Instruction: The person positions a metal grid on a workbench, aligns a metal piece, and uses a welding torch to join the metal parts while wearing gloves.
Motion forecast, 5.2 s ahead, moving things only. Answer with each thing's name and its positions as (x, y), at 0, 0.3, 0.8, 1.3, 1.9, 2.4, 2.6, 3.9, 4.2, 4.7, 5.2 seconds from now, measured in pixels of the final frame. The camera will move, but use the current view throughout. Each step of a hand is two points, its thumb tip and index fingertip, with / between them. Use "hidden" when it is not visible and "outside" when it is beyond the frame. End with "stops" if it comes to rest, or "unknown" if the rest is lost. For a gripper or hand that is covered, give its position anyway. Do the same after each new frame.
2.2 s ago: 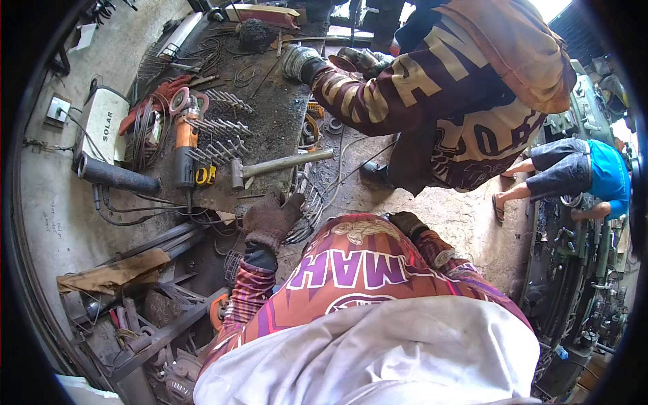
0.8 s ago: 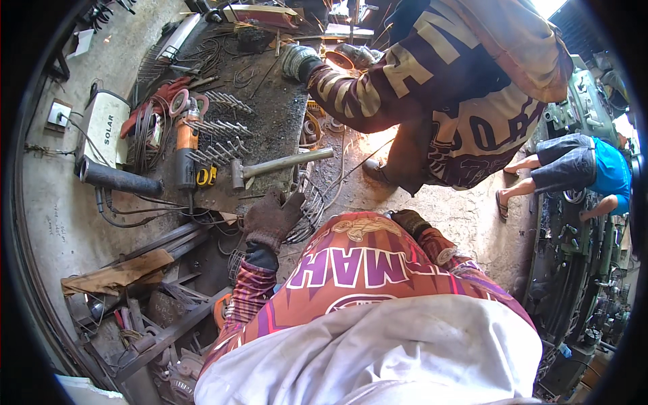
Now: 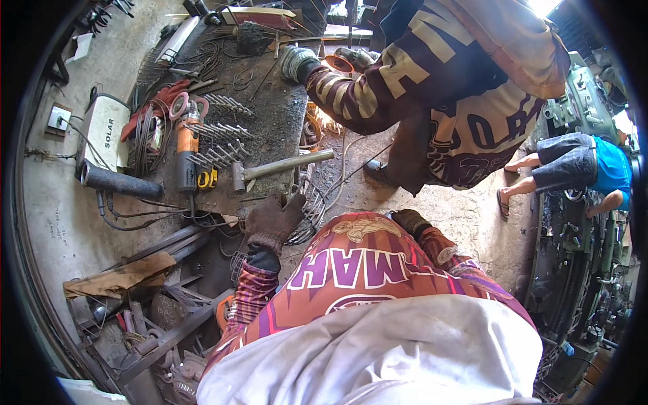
right hand: (397, 230)/(394, 220) (396, 229)/(394, 220) (396, 228)/(393, 219) (395, 227)/(394, 220) (392, 220)/(393, 219) (396, 230)/(393, 219) (395, 227)/(393, 219) (394, 225)/(393, 219) (395, 229)/(394, 218) (393, 223)/(393, 218) (391, 219)/(393, 221)

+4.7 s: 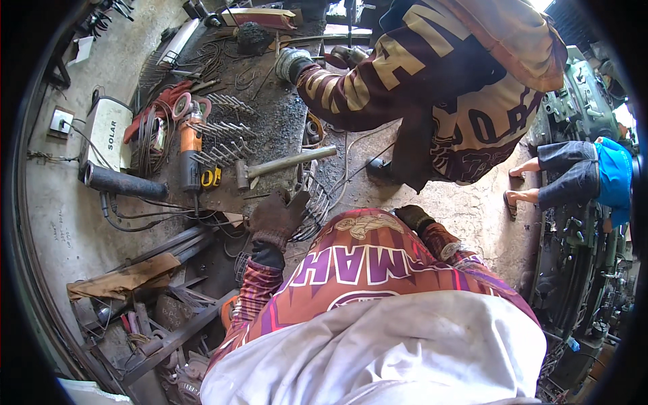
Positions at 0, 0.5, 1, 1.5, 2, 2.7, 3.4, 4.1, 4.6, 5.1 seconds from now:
curved metal wire grid basket: (312, 209) (312, 210) (308, 209) (302, 205) (294, 207) (296, 203) (299, 202) (300, 203) (310, 207) (304, 202)
large orange angle grinder: (346, 58) (346, 58) (346, 58) (346, 58) (346, 58) (346, 58) (346, 58) (346, 58) (346, 58) (288, 79)
left hand: (305, 196)/(285, 205) (306, 197)/(286, 204) (301, 191)/(282, 201) (292, 189)/(274, 199) (278, 189)/(264, 201) (283, 188)/(269, 196) (286, 185)/(271, 197) (288, 187)/(274, 197) (301, 191)/(288, 206) (300, 190)/(287, 205)
right hand: (397, 220)/(397, 216) (395, 216)/(397, 218) (397, 220)/(397, 219) (415, 231)/(415, 234) (421, 227)/(422, 233) (423, 223)/(424, 227) (433, 226)/(432, 226) (424, 223)/(424, 222) (361, 82)/(359, 60) (349, 102)/(345, 101)

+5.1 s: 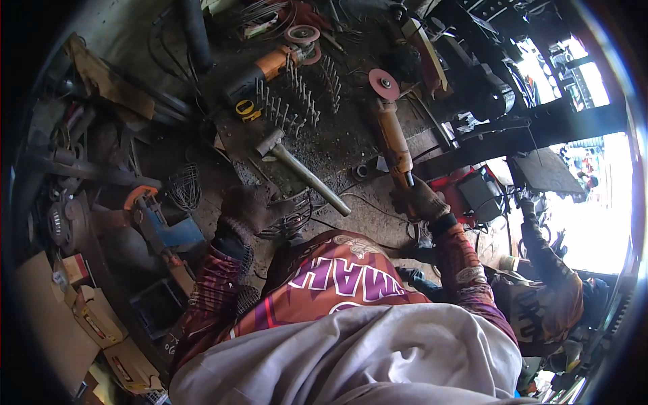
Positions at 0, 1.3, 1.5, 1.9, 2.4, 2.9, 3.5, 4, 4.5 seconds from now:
curved metal wire grid basket: (286, 215) (286, 217) (285, 217) (287, 217) (285, 223) (290, 214) (289, 213) (283, 217) (278, 228)
metal-handled hammer: (301, 170) (301, 170) (301, 170) (301, 170) (296, 164) (303, 154) (321, 89) (327, 106) (368, 122)
large orange angle grinder: (393, 137) (383, 77) (383, 77) (383, 81) (390, 94) stops
left hand: (294, 205)/(271, 199) (288, 201)/(266, 190) (290, 200)/(266, 188) (296, 202)/(271, 195) (297, 202)/(276, 190) (297, 205)/(276, 193) (290, 206)/(270, 191) (280, 205)/(264, 193) (266, 216)/(251, 211)
right hand: (395, 190)/(394, 184) (388, 121)/(392, 123) (387, 120)/(395, 116) (397, 118)/(418, 106) (313, 198)/(315, 162) (322, 198)/(329, 166) (325, 122)/(327, 117) (323, 134)/(333, 116) (469, 133)/(469, 133)

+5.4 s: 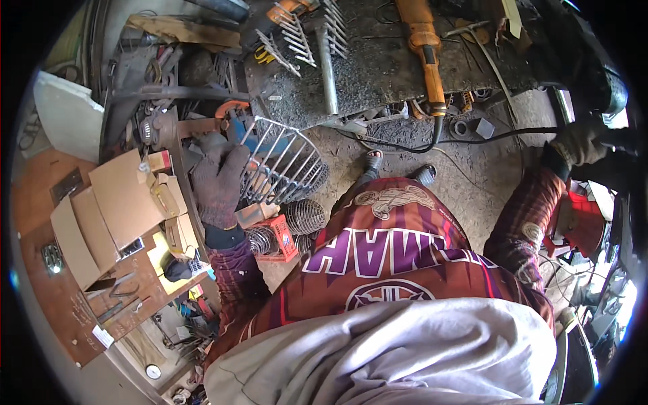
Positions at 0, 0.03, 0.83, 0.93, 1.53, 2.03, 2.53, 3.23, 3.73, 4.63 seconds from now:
curved metal wire grid basket: (275, 162) (277, 161) (283, 132) (281, 139) (272, 119) (274, 128) (275, 57) (282, 55) (282, 41) (291, 52)
welding electrode holder with rod: (618, 140) (619, 142) (588, 186) (586, 187) (576, 198) (572, 208) (577, 193) (578, 200) (577, 207) (563, 217)
left hand: (241, 153)/(234, 149) (242, 149)/(236, 146) (322, 85)/(320, 79) (322, 84)/(320, 76) (295, 77)/(297, 67) (273, 104)/(269, 99) (266, 20)/(257, 16) (343, 86)/(317, 68) (316, 57)/(293, 44) (279, 16)/(268, 12)
right hand: (596, 120)/(592, 115) (599, 122)/(596, 118) (556, 173)/(554, 172) (552, 178)/(553, 174) (543, 198)/(546, 193) (541, 201)/(545, 193) (537, 190)/(539, 183) (539, 196)/(540, 190) (538, 204)/(541, 196) (518, 213)/(528, 205)

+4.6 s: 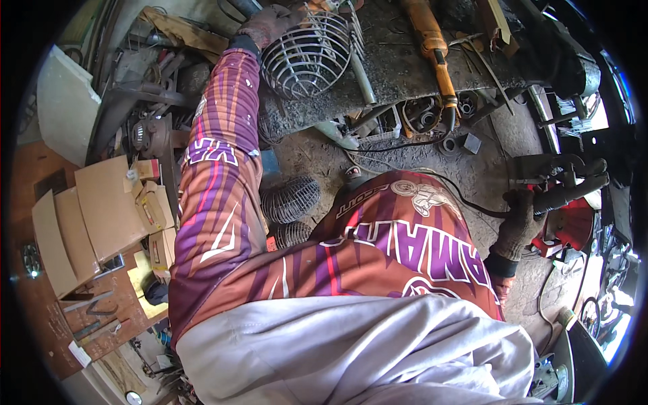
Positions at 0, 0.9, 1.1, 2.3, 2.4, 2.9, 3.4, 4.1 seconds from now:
curved metal wire grid basket: (306, 55) (298, 100) (306, 95) (298, 73) stops
metal-handled hammer: (360, 73) (360, 73) (360, 73) (349, 47) (349, 50) (347, 49) outside outside
welding electrode holder with rod: (565, 186) (539, 180) (542, 183) (540, 194) (541, 189) (540, 192) (543, 185) (542, 200)
left hand: (305, 16)/(290, 14) (320, 65)/(306, 64) (324, 59)/(320, 56) (369, 100)/(376, 95) (371, 101)/(377, 97) (364, 93)/(366, 89) (354, 10)/outside outside
right hand: (527, 191)/(532, 185) (486, 186)/(499, 180) (493, 183)/(503, 178) (498, 192)/(506, 187) (497, 190)/(505, 186) (496, 193)/(505, 189) (499, 189)/(505, 186) (500, 196)/(508, 193)

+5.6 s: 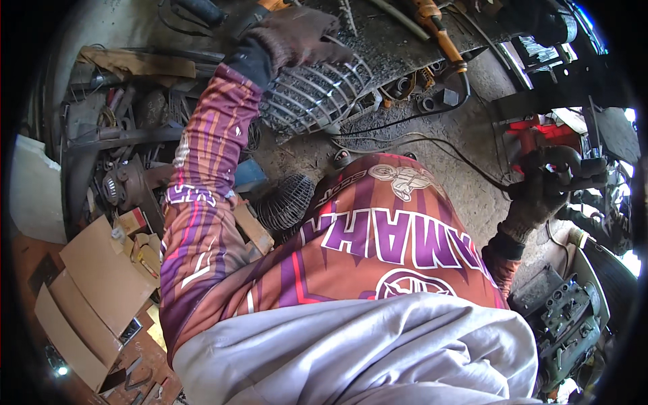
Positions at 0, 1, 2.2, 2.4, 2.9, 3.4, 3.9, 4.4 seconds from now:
curved metal wire grid basket: (314, 91) (310, 87) (331, 76) (330, 80) (299, 89) (306, 89) (307, 95) (327, 87)
welding electrode holder with rod: (567, 174) (513, 149) (486, 162) (479, 161) (469, 161) (450, 154) (444, 146) (462, 146)
left hand: (347, 52)/(324, 30) (308, 22)/(279, 34) (339, 34)/(314, 23) (346, 53)/(318, 46) (312, 47)/(294, 43) (317, 49)/(288, 28) (329, 56)/(301, 50) (356, 51)/(332, 36)
right hand: (541, 169)/(553, 160) (492, 162)/(500, 149) (463, 179)/(474, 160) (459, 179)/(470, 158) (452, 182)/(459, 160) (440, 179)/(449, 151) (436, 173)/(445, 146) (447, 171)/(456, 148)

